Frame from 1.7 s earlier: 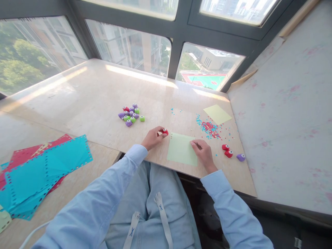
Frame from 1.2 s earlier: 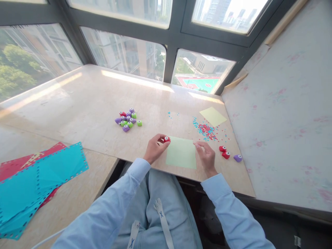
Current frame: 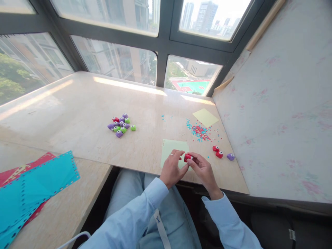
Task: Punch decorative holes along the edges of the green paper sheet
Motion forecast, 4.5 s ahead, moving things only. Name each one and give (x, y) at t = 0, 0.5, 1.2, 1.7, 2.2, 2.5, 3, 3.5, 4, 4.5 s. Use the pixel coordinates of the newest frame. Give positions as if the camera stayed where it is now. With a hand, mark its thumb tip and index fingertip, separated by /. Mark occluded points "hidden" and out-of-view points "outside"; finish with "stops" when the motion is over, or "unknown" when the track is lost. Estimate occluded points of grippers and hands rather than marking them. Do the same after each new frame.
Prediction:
red craft punch: (188, 158) (199, 149) (194, 146) (194, 146) (193, 147) (193, 148) (193, 148) (193, 147) (192, 147) (190, 145)
left hand: (186, 163)/(185, 154) (183, 151)/(180, 145) (188, 151)/(183, 143) stops
right hand: (189, 160)/(187, 154) (200, 151)/(197, 146) (195, 148)/(191, 142) (193, 148)/(191, 142) (193, 148)/(190, 144) (193, 149)/(189, 144) (193, 149)/(190, 145) (194, 149)/(190, 145) (192, 149)/(189, 144) (190, 148)/(188, 143)

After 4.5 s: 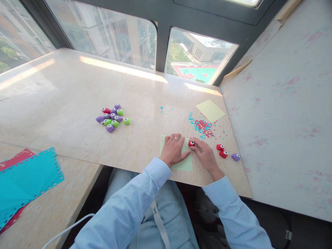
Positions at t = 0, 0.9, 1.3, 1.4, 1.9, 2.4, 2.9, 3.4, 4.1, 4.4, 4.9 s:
left hand: (190, 152)/(184, 140) (186, 148)/(184, 138) (185, 148)/(184, 139) stops
right hand: (191, 146)/(189, 140) (192, 146)/(191, 141) (192, 145)/(190, 140) (192, 145)/(190, 139) (193, 145)/(193, 139) (196, 137)/(198, 138) (186, 139)/(194, 140) (189, 141)/(194, 142) stops

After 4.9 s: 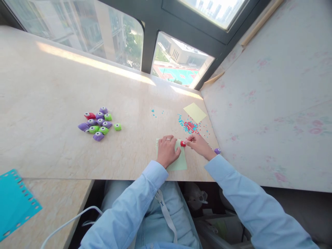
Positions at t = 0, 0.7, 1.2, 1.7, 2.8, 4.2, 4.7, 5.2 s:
red craft punch: (183, 144) (187, 143) (191, 142) (199, 140) stops
left hand: (179, 147)/(177, 142) (177, 147)/(177, 143) (177, 147)/(177, 143) (177, 147)/(177, 143) (178, 148)/(178, 141) (154, 159)/(160, 158) (105, 148)/(107, 140) (101, 142)/(96, 135)
right hand: (184, 143)/(186, 141) (189, 144)/(185, 142) (190, 144)/(187, 141) (182, 145)/(181, 143) (183, 146)/(181, 144) (190, 146)/(190, 138) (188, 148)/(187, 144) (188, 149)/(187, 145)

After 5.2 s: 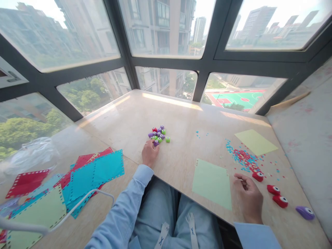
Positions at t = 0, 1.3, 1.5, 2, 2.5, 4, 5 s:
purple craft punch: (156, 142) (192, 165) stops
left hand: (157, 146)/(155, 141) (191, 167)/(194, 164) (192, 167)/(194, 164) (194, 164)/(196, 161) (198, 167)/(199, 169) (199, 167)/(200, 169) (199, 170)/(199, 171)
right hand: (236, 180)/(236, 176) (201, 167)/(201, 159) (200, 167)/(202, 162) (203, 168)/(202, 160) (199, 169)/(200, 158) (212, 188)/(214, 176) (205, 179)/(207, 181)

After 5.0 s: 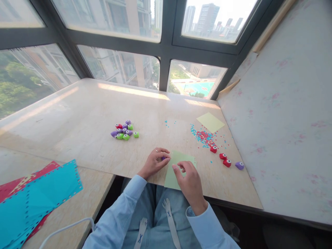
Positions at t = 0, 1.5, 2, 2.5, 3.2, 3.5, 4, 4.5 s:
light green paper sheet: (179, 169) (182, 169) (183, 169) (184, 169) (187, 167) stops
left hand: (169, 159)/(170, 160) (171, 163)/(171, 163) (172, 163)/(172, 165) (171, 164)/(172, 166) (164, 153)/(164, 156) (157, 146)/(158, 151) (189, 138)/(184, 144) (176, 137)/(176, 132)
right hand: (174, 166)/(177, 167) (174, 165)/(172, 172) (174, 166)/(173, 174) (174, 167)/(173, 174) (176, 165)/(173, 171) (181, 166)/(178, 164) (191, 175)/(188, 169) (190, 176)/(188, 169)

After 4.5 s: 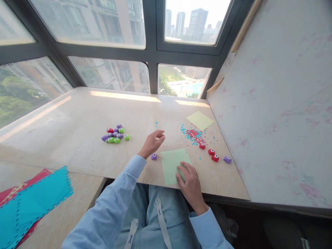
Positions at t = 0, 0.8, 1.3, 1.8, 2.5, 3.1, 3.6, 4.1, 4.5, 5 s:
light green paper sheet: (176, 167) (173, 167) (174, 166) (179, 170) (172, 162) (169, 162) (170, 163) (169, 162) (169, 162) (167, 160)
left hand: (163, 137)/(164, 132) (168, 186)/(171, 181) (163, 181)/(169, 178) (156, 182)/(168, 176) (153, 158)/(155, 154) (153, 158)/(155, 154) (153, 157)/(155, 153) stops
right hand: (179, 174)/(177, 167) (192, 170)/(193, 165) (196, 170)/(198, 167) (185, 167)/(187, 164) (178, 158)/(179, 157) (176, 157)/(176, 158) (177, 158)/(178, 160) (176, 159)/(178, 161) (176, 158)/(178, 159) (183, 161)/(187, 157)

